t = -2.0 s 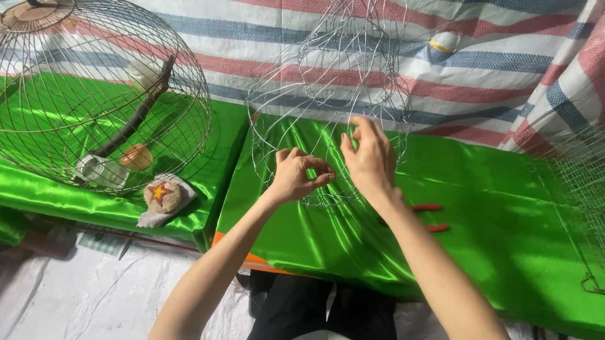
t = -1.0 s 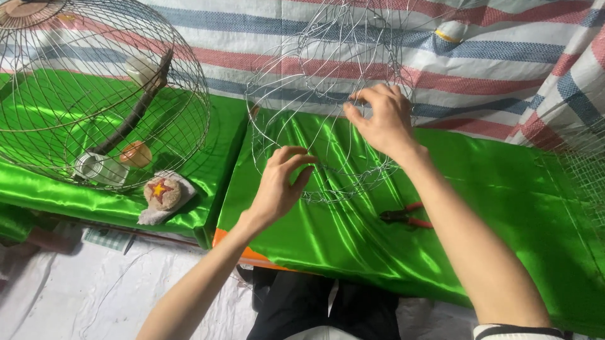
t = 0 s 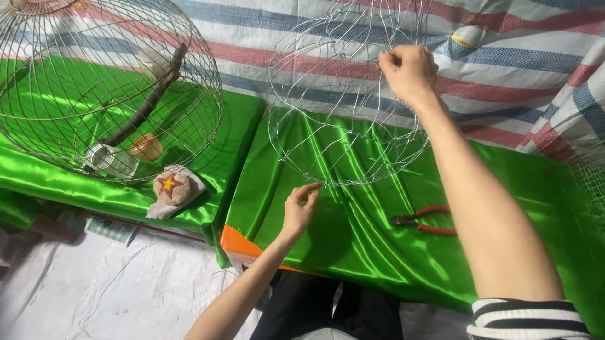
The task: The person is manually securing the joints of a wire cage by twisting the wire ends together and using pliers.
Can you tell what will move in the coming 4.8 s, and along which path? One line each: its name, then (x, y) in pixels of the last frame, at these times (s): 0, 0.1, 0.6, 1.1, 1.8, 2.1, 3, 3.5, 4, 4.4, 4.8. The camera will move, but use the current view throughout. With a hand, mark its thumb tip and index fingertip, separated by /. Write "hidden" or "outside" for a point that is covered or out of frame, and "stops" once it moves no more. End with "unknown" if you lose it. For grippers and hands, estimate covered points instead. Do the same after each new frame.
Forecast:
left hand: (316, 193)/(320, 186) (320, 192)/(321, 180) (321, 187)/(323, 178) (321, 182)/(322, 171) (321, 185)/(328, 179) (322, 189)/(329, 181) (314, 174)/(320, 173) (322, 177)/(319, 166) (320, 175)/(322, 169) (318, 177)/(321, 173) (318, 179)/(320, 174)
right hand: (382, 53)/(387, 75) (382, 50)/(389, 72) (384, 45)/(393, 66) (390, 40)/(403, 61) (396, 48)/(404, 75) (397, 53)/(397, 67) (414, 41)/(405, 50) (420, 36)/(410, 44) (416, 31)/(404, 39) (405, 30)/(392, 40) (400, 30)/(389, 41)

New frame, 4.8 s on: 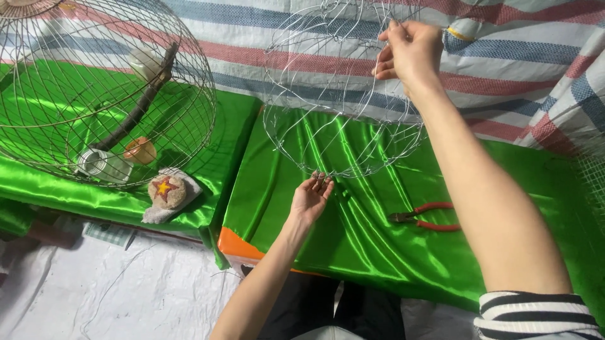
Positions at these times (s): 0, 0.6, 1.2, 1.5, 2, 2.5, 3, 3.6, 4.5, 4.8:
unfinished silver wire cage: (344, 77) (350, 83) (348, 85) (347, 86) (346, 87) (345, 92) (347, 83) (351, 72) (347, 84) (352, 87)
left hand: (314, 178)/(317, 173) (314, 180)/(318, 177) (315, 183)/(318, 180) (313, 185)/(316, 182) (313, 195)/(313, 192) (290, 187)/(289, 179) (311, 179)/(314, 172) (317, 171)/(322, 169) (311, 160)/(307, 151) (355, 104)/(350, 94)
right hand: (393, 26)/(382, 37) (379, 32)/(373, 48) (385, 42)/(373, 53) (382, 46)/(374, 56) (381, 48)/(373, 60) (382, 50)/(374, 65) (394, 22)/(383, 40) (399, 3)/(386, 17) (381, 53)/(374, 67) (378, 70)/(372, 82)

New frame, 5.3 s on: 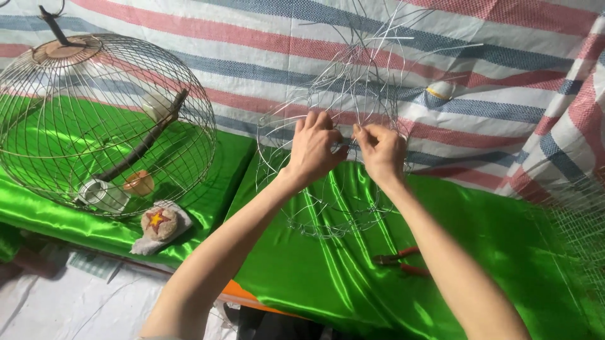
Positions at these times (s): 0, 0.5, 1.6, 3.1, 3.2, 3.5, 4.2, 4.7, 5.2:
left hand: (344, 151)/(339, 144) (324, 129)/(327, 120) (339, 146)/(335, 148) (340, 145)/(331, 146) (339, 145)/(329, 146) (333, 142)/(325, 147) (327, 136)/(333, 131) (340, 142)/(337, 138) (340, 147)/(338, 140)

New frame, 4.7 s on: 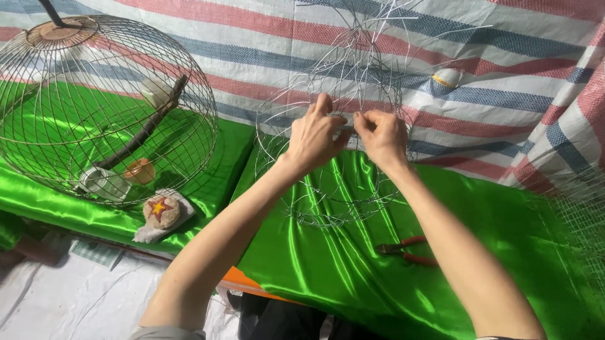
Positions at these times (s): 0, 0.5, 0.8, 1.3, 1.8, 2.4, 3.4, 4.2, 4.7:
right hand: (355, 116)/(357, 134) (356, 117)/(358, 136) (353, 117)/(359, 133) (355, 115)/(355, 130) (357, 120)/(353, 128) (352, 119)/(352, 131) (370, 123)/(363, 119) (371, 109)/(377, 103) (374, 113)/(378, 112)

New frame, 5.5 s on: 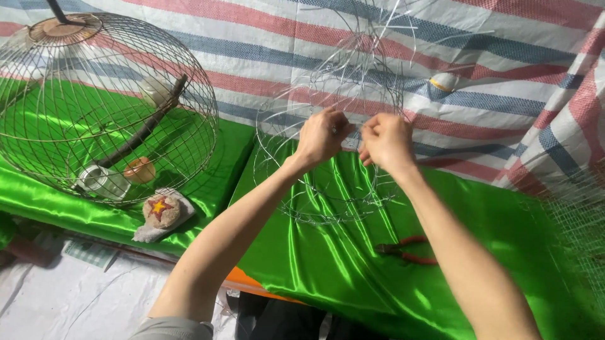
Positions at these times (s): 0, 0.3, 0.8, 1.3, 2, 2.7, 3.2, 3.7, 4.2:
left hand: (349, 126)/(348, 130) (350, 130)/(347, 132) (352, 130)/(349, 131) (347, 127)/(347, 131) (351, 129)/(348, 131) (353, 131)/(349, 134) (355, 128)/(351, 135) (361, 132)/(353, 134) (356, 133)/(353, 135)
right hand: (366, 130)/(361, 133) (377, 137)/(371, 136) (374, 136)/(367, 131) (367, 122)/(360, 123) (364, 136)/(360, 123) (369, 109)/(362, 123) (375, 130)/(381, 110) (376, 127)/(370, 112) (356, 126)/(358, 123)

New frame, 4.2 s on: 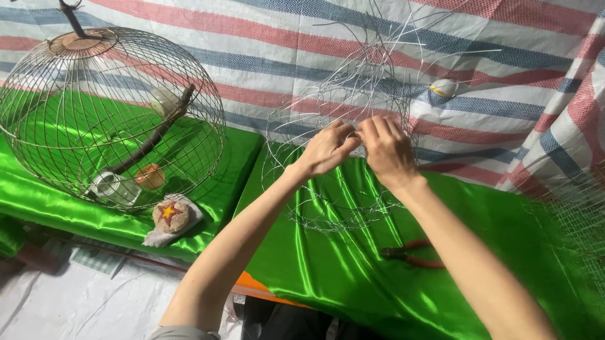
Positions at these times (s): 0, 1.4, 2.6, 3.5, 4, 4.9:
right hand: (360, 132)/(362, 130) (359, 137)/(361, 136) (370, 147)/(363, 143) (363, 143)/(360, 140) (367, 144)/(360, 141) (369, 143)/(358, 134)

